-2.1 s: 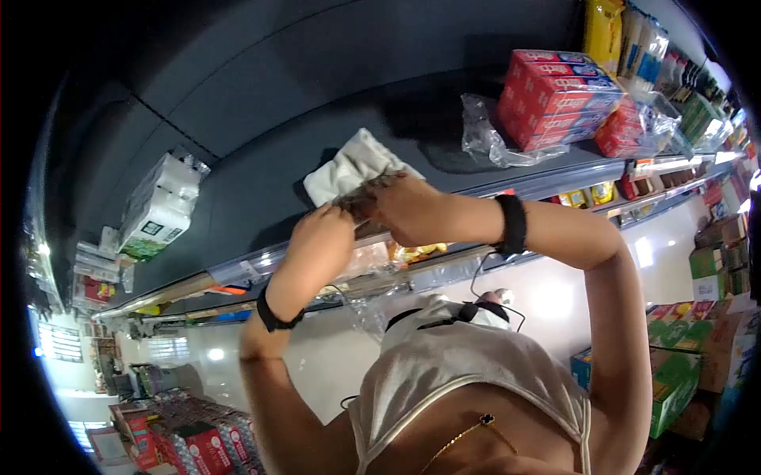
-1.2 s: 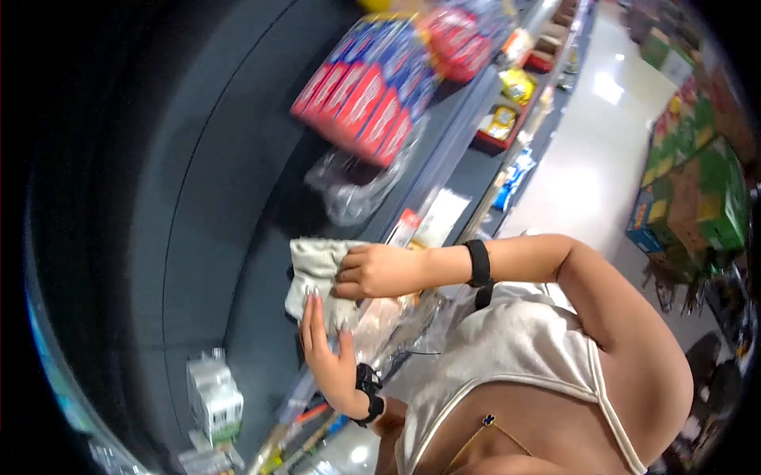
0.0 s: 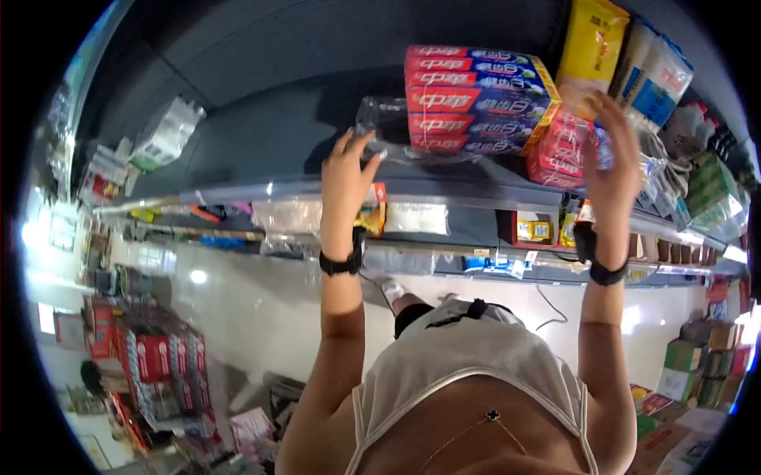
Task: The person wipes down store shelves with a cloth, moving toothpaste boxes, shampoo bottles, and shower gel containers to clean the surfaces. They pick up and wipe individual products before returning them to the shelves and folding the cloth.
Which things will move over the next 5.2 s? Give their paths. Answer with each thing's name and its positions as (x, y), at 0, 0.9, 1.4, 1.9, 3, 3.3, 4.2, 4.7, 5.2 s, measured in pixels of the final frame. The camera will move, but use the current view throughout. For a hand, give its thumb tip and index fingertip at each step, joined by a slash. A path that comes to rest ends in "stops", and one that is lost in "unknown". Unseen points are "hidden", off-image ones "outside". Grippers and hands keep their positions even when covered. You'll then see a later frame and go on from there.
empty clear plastic wrapper: (386, 128) (379, 132) (317, 109) (233, 273) (148, 262) (148, 262) hidden hidden hidden
sealed red and blue toothpaste multipack: (478, 101) (466, 101) (479, 92) (464, 101) (280, 123) (226, 129) (199, 128) (186, 150) (191, 150)
left hand: (377, 155)/(369, 134) (369, 134)/(353, 144) (282, 129)/(278, 137) (239, 308)/(241, 312) (206, 312)/(203, 327) (165, 254)/(156, 257) (169, 171)/(169, 161) (168, 173)/(176, 170) (168, 172)/(178, 174)
right hand: (588, 133)/(590, 98) (447, 110)/(452, 45) (460, 89)/(469, 33) (450, 100)/(450, 45) (240, 133)/(232, 98) (197, 138)/(189, 108) (171, 140)/(174, 111) (156, 166)/(157, 133) (164, 163)/(165, 129)

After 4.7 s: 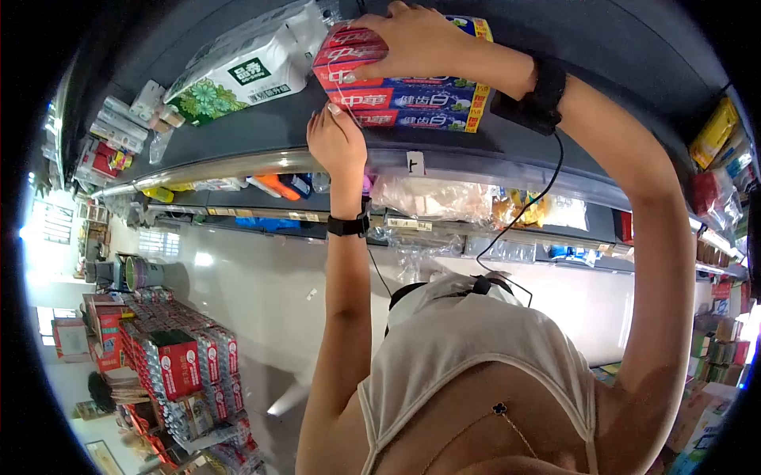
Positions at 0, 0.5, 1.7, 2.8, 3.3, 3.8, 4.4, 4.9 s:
sealed red and blue toothpaste multipack: (404, 75) (406, 80) (422, 67) stops
red and blue toothpaste boxes in loose plastic: (731, 214) (731, 214) (731, 214) (719, 205) (718, 204) (722, 211) (715, 202) (705, 193)
left hand: (335, 107)/(338, 108) (334, 106)/(341, 115) (483, 121)/(471, 106) (669, 194)/(674, 174) (670, 195)/(670, 177) (674, 196)/(673, 180) (685, 203)/(687, 175) (697, 213)/(695, 176)
right hand: (359, 79)/(359, 20) (371, 82)/(357, 23) (674, 295)/(688, 284) (732, 189)/(727, 182) (718, 199)/(714, 185) (720, 198)/(718, 191) (738, 208)/(742, 201) (728, 199)/(716, 186)

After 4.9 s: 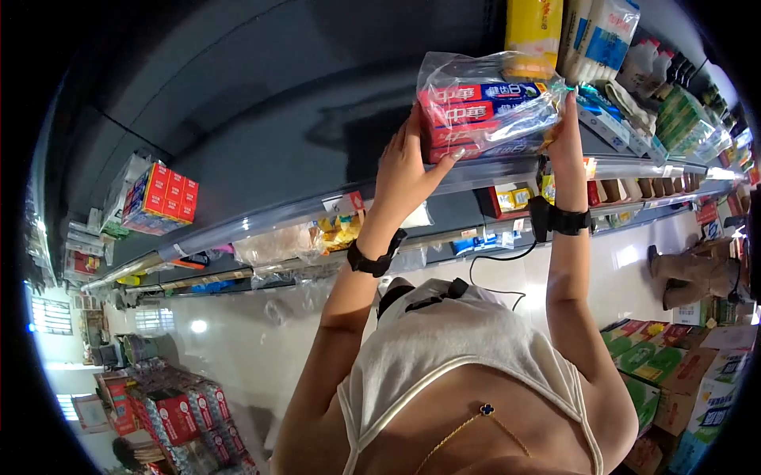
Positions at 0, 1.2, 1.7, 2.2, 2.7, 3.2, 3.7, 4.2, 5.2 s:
red and blue toothpaste boxes in loose plastic: (490, 114) (220, 180) (217, 176) stops
left hand: (457, 157)/(417, 107) (198, 209)/(192, 205) (198, 213)/(188, 203) (200, 217)/(192, 206) (181, 219)/(173, 217) (253, 272)/(229, 273) (269, 272)/(240, 272) (274, 270)/(245, 270) (276, 229)/(252, 221)
right hand: (573, 92)/(547, 89) (244, 141)/(246, 142) (244, 137)/(252, 134) (254, 134)/(259, 127) (560, 124)/(558, 105) (636, 132)/(645, 125) (643, 136)/(654, 126) (652, 149)/(656, 137) (694, 182)/(700, 177)

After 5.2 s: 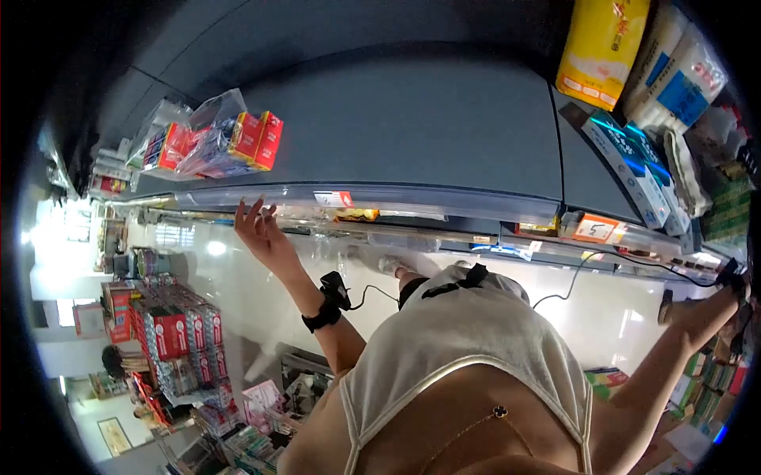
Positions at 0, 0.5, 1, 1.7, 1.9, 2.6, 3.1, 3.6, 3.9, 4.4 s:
green Darlie toothpaste multipack: (728, 216) (728, 216) (728, 216) (740, 224) (747, 242) hidden (702, 256) (393, 99) (348, 96) (342, 103)
left hand: (262, 215)/(242, 203) (278, 238)/(257, 228) (459, 235)/(469, 233) (735, 280)/(752, 246) (739, 261)/(742, 214) unknown
right hand: (724, 283)/(732, 280) (738, 273)/(745, 269) (734, 229)/(743, 223) unknown

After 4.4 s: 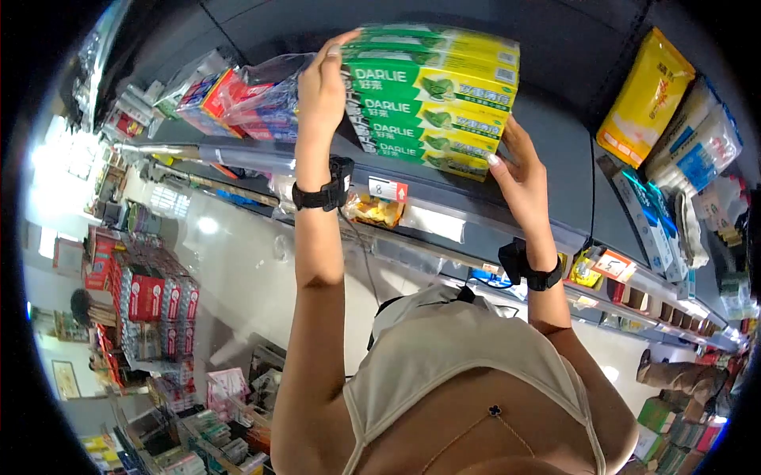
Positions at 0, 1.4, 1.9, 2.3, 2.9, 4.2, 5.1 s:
green Darlie toothpaste multipack: (428, 101) (414, 92) stops
teal and white toothpaste box: (639, 220) (655, 239) (613, 220) (580, 197) (565, 202) (562, 192) (575, 203)
teal and white toothpaste box: (664, 228) (675, 244) (635, 209) (589, 166) (589, 166) (589, 166) (571, 153)
teal and white toothpaste box: (686, 285) (690, 280) (686, 265) (643, 168) (572, 181) (564, 174) (580, 183)
left hand: (332, 48)/(355, 34) (637, 227)/(674, 223) (585, 224)/(637, 199) (553, 204)/(574, 145) (543, 196)/(536, 148) (525, 196)/(505, 153) (541, 208)/(525, 164)
right hand: (489, 157)/(506, 115) (689, 285)/(701, 274) (718, 302)/(717, 289) (687, 210)/(687, 182) (619, 221)/(620, 185) (610, 217)/(608, 175) (615, 193)/(609, 157)

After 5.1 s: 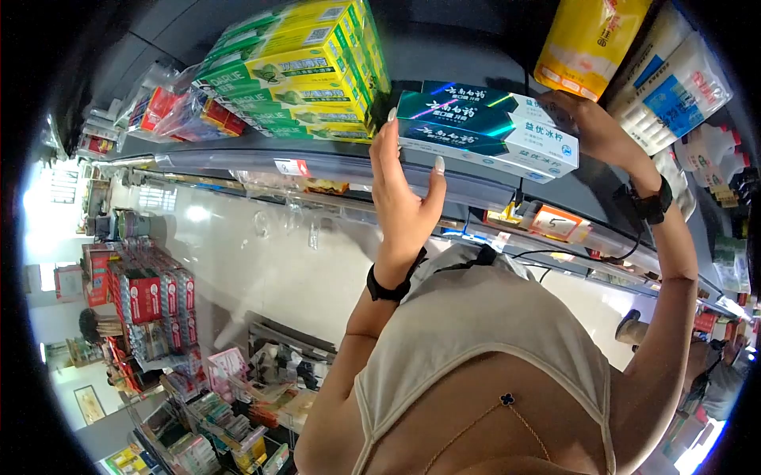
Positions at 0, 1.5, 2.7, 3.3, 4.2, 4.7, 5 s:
teal and white toothpaste box: (476, 154) (494, 152) (494, 141) (485, 140) (483, 124) (487, 145) (489, 149)
teal and white toothpaste box: (493, 95) (509, 104) (538, 50) (557, 55) (480, 59) (485, 82) (494, 96)
teal and white toothpaste box: (485, 128) (502, 130) (543, 78) (551, 86) (481, 96) (485, 119) (491, 127)
left hand: (433, 165)/(392, 120) (425, 144)/(410, 107) (440, 157)/(433, 113) (429, 129)/(426, 91) (428, 108)/(417, 72) (425, 124)/(422, 88) (432, 137)/(434, 100)
right hand: (554, 136)/(540, 94) (583, 160)/(584, 102) (630, 117)/(630, 64) (630, 126)/(631, 69) (550, 98)/(525, 43) (559, 140)/(542, 73) (568, 145)/(550, 82)

